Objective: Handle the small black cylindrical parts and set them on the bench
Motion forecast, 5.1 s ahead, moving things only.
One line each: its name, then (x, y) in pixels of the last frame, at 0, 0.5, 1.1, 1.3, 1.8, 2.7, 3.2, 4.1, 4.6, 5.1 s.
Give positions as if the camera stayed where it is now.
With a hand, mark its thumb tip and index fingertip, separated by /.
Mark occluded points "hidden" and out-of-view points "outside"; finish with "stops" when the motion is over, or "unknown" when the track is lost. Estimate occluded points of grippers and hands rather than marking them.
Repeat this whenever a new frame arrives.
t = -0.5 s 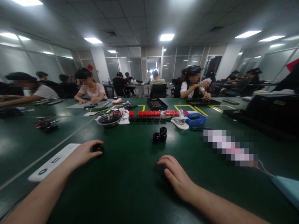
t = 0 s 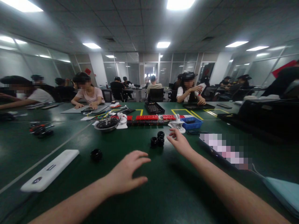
black cylindrical threaded part: (161, 134) (163, 134) (166, 180) (157, 181) (155, 178) (154, 177) stops
left hand: (145, 179)/(152, 161) (173, 206)/(175, 181) (169, 203)/(164, 168) (161, 203)/(158, 175) (156, 196)/(159, 177) (154, 194)/(155, 177) (156, 195)/(156, 176) (156, 195)/(157, 176) (156, 195)/(156, 176) (154, 193)/(158, 174)
right hand: (167, 136)/(168, 131) (162, 132)/(161, 132) (167, 190)/(167, 176) (160, 191)/(157, 174) (155, 192)/(150, 170) (154, 189)/(154, 162) (152, 190)/(152, 164) (154, 191)/(151, 165) (154, 189)/(151, 165) (158, 185)/(152, 168)

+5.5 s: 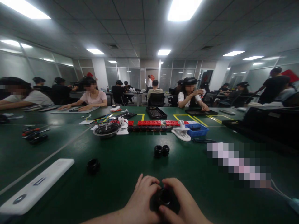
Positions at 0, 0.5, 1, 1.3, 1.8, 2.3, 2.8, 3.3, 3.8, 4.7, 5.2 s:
left hand: (162, 218)/(163, 194) (162, 218)/(163, 195) (163, 218)/(163, 195) (162, 218)/(164, 193) (161, 219)/(163, 195) (164, 218)/(163, 194) (165, 220)/(163, 195) (165, 223)/(164, 196) (165, 222)/(164, 195) stops
right hand: (166, 208)/(160, 184) (166, 208)/(161, 182) (165, 212)/(161, 183) (167, 212)/(159, 184) (164, 207)/(162, 180) (164, 208)/(161, 181) (165, 212)/(164, 177) (167, 208)/(163, 178) (168, 212)/(161, 181) stops

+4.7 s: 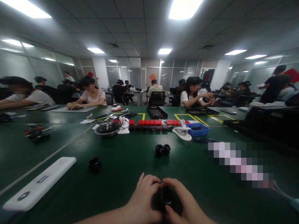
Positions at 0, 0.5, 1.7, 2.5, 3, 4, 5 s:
left hand: (163, 218)/(166, 190) (164, 219)/(165, 191) (163, 218)/(164, 193) (163, 218)/(164, 196) (164, 220)/(166, 193) (164, 220)/(164, 197) (165, 220)/(162, 196)
right hand: (169, 208)/(161, 181) (170, 205)/(162, 181) (169, 211)/(161, 179) (168, 207)/(162, 180) (168, 209)/(162, 180) (165, 211)/(164, 176) (167, 214)/(161, 181)

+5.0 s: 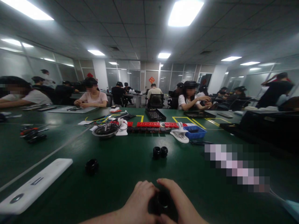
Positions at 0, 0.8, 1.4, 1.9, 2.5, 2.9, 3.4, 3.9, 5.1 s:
right hand: (164, 216)/(159, 183) (163, 215)/(159, 182) (163, 215)/(160, 180) (170, 217)/(159, 183) (167, 211)/(161, 182) (170, 215)/(160, 182) (167, 213)/(160, 180) (164, 214)/(160, 181) (170, 217)/(160, 184)

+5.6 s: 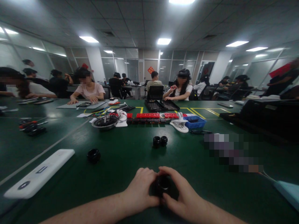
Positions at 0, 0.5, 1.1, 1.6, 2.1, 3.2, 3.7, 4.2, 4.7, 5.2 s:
left hand: (161, 202)/(162, 181) (162, 201)/(162, 182) (164, 206)/(162, 183) (164, 204)/(162, 183) (165, 202)/(161, 183) (163, 201)/(160, 186) (163, 203)/(159, 187) (163, 202)/(159, 187) (163, 204)/(162, 182) (163, 204)/(160, 186)
right hand: (168, 196)/(160, 169) (165, 196)/(158, 171) (209, 140)/(214, 132) (179, 165)/(178, 153) (168, 199)/(161, 168) (164, 200)/(160, 166) (164, 199)/(160, 167) (162, 195)/(160, 167) (158, 209)/(157, 173) (161, 199)/(159, 169)

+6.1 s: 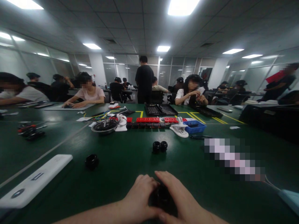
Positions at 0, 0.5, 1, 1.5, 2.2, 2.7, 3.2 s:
left hand: (164, 218)/(161, 191) (163, 216)/(160, 196) (162, 213)/(159, 194) (164, 217)/(161, 195) (164, 216)/(159, 197) (163, 213)/(161, 194) (162, 215)/(160, 195)
right hand: (162, 217)/(157, 177) (163, 210)/(157, 175) (167, 210)/(154, 188) (171, 203)/(159, 183) (165, 208)/(160, 178) (165, 207)/(159, 179) (164, 207)/(160, 175)

